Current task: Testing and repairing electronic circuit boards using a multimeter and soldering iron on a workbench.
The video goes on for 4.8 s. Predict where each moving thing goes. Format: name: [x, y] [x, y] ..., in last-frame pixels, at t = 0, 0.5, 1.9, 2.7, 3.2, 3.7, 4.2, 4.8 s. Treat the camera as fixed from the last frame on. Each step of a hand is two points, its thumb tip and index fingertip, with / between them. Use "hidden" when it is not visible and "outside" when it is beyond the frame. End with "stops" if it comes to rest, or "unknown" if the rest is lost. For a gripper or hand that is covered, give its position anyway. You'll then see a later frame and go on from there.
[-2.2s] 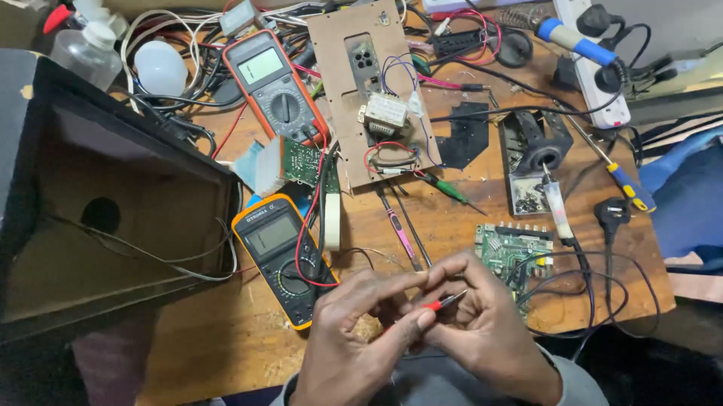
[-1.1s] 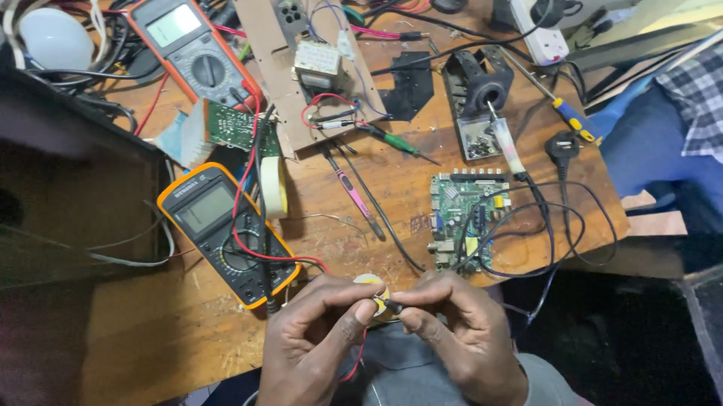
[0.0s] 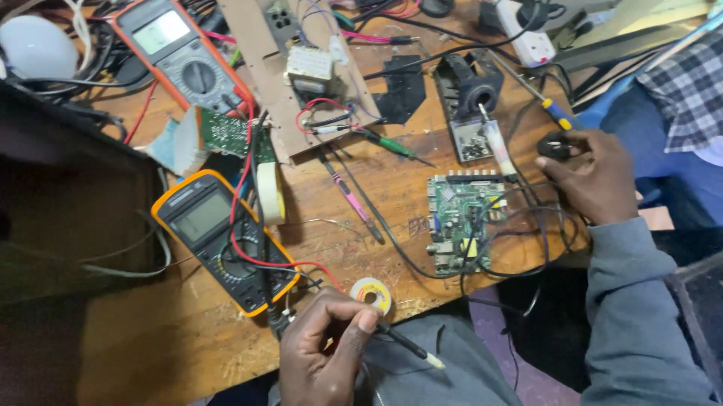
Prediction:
red multimeter probe: hidden hidden [266, 317] [307, 193] [302, 199] [283, 217] [258, 216] [243, 120]
black multimeter probe: [407, 344] [324, 317] [363, 252] [349, 193] [384, 164] [391, 175] [375, 186] [375, 142]
black power plug with cord: [555, 148] [571, 271] [321, 240] [332, 180] [322, 189] stops
left hand: [368, 312]/[370, 319] [278, 303]/[290, 307] [258, 303]/[279, 282] [316, 188]/[319, 174] [313, 190]/[315, 171] [299, 202]/[285, 174] [274, 193]/[254, 156] [268, 105]/[259, 53]
right hand: [543, 161]/[566, 138] [507, 323]/[494, 247] [342, 249]/[336, 231] [348, 188]/[343, 182] [370, 166]/[348, 141] [383, 173]/[348, 160] [371, 183]/[340, 172] [367, 139]/[320, 125]

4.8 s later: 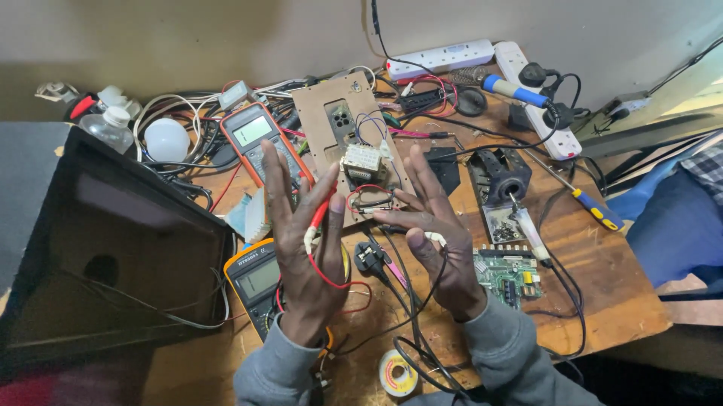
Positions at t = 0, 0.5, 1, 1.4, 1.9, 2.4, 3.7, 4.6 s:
red multimeter probe: [321, 212] [348, 266] [354, 262] [334, 228] [342, 256] [377, 274] [337, 276] [341, 271]
black multimeter probe: [418, 233] [411, 252] [396, 245] [418, 223] [430, 239] [413, 287] [435, 262] [397, 240]
left hand: [339, 201]/[338, 167] [363, 256]/[365, 228] [368, 257]/[372, 236] [349, 218]/[348, 185] [359, 249]/[362, 223] [377, 286]/[379, 283] [349, 263]/[356, 248] [349, 267]/[346, 256]
right hand: [412, 233]/[376, 217] [406, 252]/[376, 238] [396, 243]/[371, 235] [419, 221]/[388, 199] [423, 233]/[396, 223] [370, 283]/[367, 265] [436, 243]/[428, 202] [372, 246]/[365, 235]

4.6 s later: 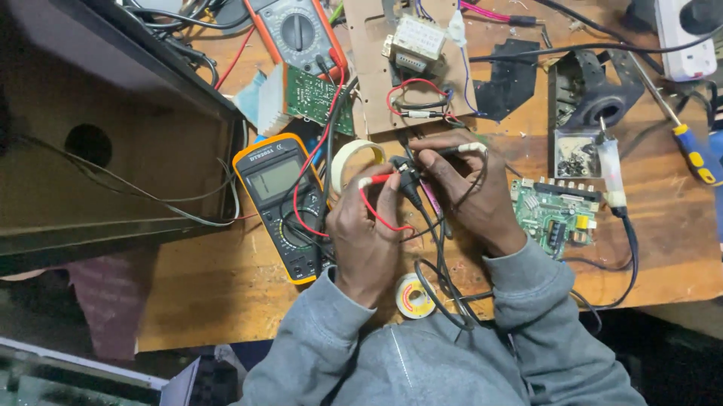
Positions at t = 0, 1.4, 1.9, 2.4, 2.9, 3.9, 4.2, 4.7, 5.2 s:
red multimeter probe: [381, 178] [385, 171] [388, 167] [389, 165] [391, 164] [385, 160] stops
black multimeter probe: [454, 150] [447, 149] [450, 149] [449, 144] [451, 143] [447, 145] [468, 146] [455, 97] [445, 103]
left hand: [392, 175]/[388, 161] [380, 206]/[394, 159] [387, 169]/[400, 161] [387, 166]/[400, 156] [400, 165]/[400, 164] [380, 174]/[395, 159] [389, 170]/[394, 164] [381, 173]/[392, 157] [383, 168]/[387, 161]
right hand: [421, 153]/[413, 138] [420, 152]/[421, 153] [424, 150]/[424, 154] [423, 151]/[423, 152] [427, 149]/[428, 150] [422, 151]/[424, 149] [440, 134]/[440, 131] [428, 84]/[432, 83] [413, 93]/[422, 93]

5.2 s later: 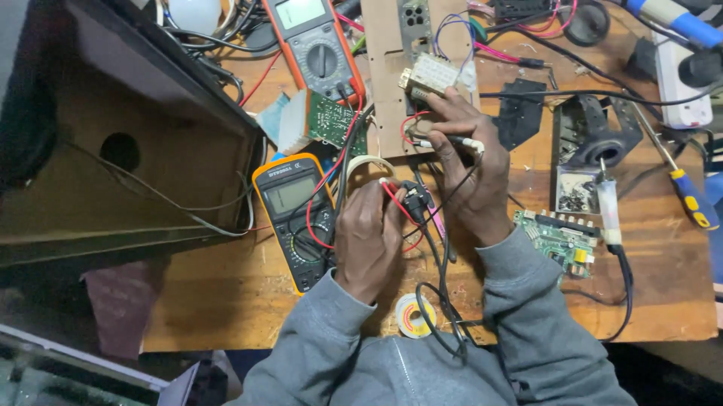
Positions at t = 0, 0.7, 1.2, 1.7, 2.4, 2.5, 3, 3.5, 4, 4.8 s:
red multimeter probe: [391, 186] [392, 187] [394, 187] [393, 187] [401, 201] [402, 202] [401, 204] [395, 201] [394, 205] [391, 207]
black multimeter probe: [456, 140] [448, 189] [455, 179] [456, 178] [484, 193] [497, 203] [532, 176] [465, 224] [456, 231] [456, 231]
left hand: [395, 194]/[398, 188] [399, 191]/[400, 188] [402, 192]/[404, 189] [386, 189]/[403, 186] [404, 204]/[412, 196] [410, 205]/[413, 199] [403, 203]/[410, 194] [403, 203]/[406, 197] [399, 206]/[404, 198] [400, 209]/[402, 201]
right hand: [427, 129]/[435, 129] [424, 187]/[432, 181] [431, 176]/[431, 178] [432, 176]/[434, 179] [456, 190]/[453, 184] [466, 193]/[471, 185] [515, 150]/[525, 146] [440, 200]/[449, 196] [432, 206]/[438, 205] [428, 205]/[438, 203]

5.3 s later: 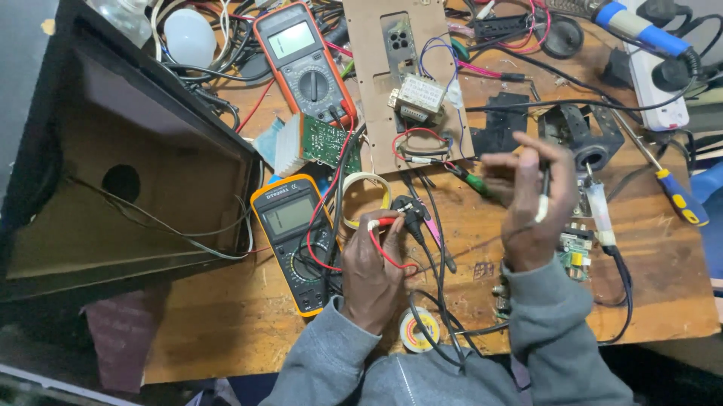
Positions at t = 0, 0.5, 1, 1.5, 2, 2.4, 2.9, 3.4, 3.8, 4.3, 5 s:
black multimeter probe: [546, 189] [498, 127] [490, 132] [495, 133] [498, 134] [496, 133] [517, 138] [459, 252] [449, 245] [451, 248] [506, 186]
right hand: [505, 154]/[499, 146] [460, 132]/[474, 123] [451, 144]/[473, 126] [458, 147]/[481, 129] [457, 144]/[481, 128] [459, 147]/[481, 132] [475, 121]/[494, 118] [426, 225]/[445, 231] [417, 219]/[430, 221] [419, 217]/[429, 222] [483, 169]/[493, 170]

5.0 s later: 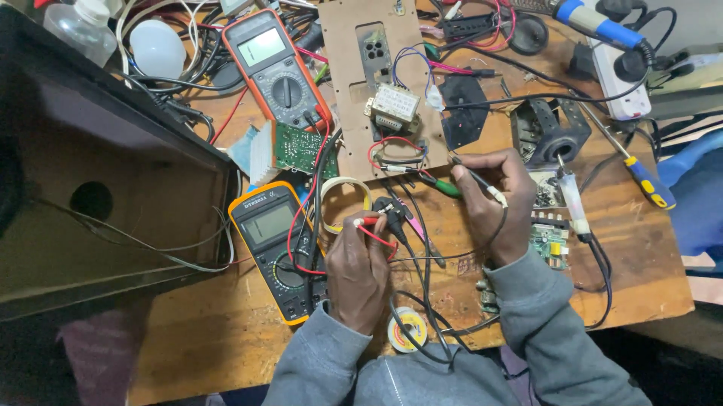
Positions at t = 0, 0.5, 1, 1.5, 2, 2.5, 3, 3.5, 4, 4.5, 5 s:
black multimeter probe: [480, 182] [457, 176] [455, 180] [455, 179] [460, 181] [458, 177] [459, 175] [454, 176] [456, 177] [456, 176] [464, 168]
right hand: [457, 166]/[467, 166] [436, 160]/[445, 161] [435, 161]/[444, 164] [435, 163]/[445, 167] [435, 164]/[445, 166] [435, 163]/[446, 165] [437, 160]/[448, 163] [435, 162]/[445, 164] [435, 163]/[446, 165] [435, 163]/[446, 164] [443, 154]/[453, 154]

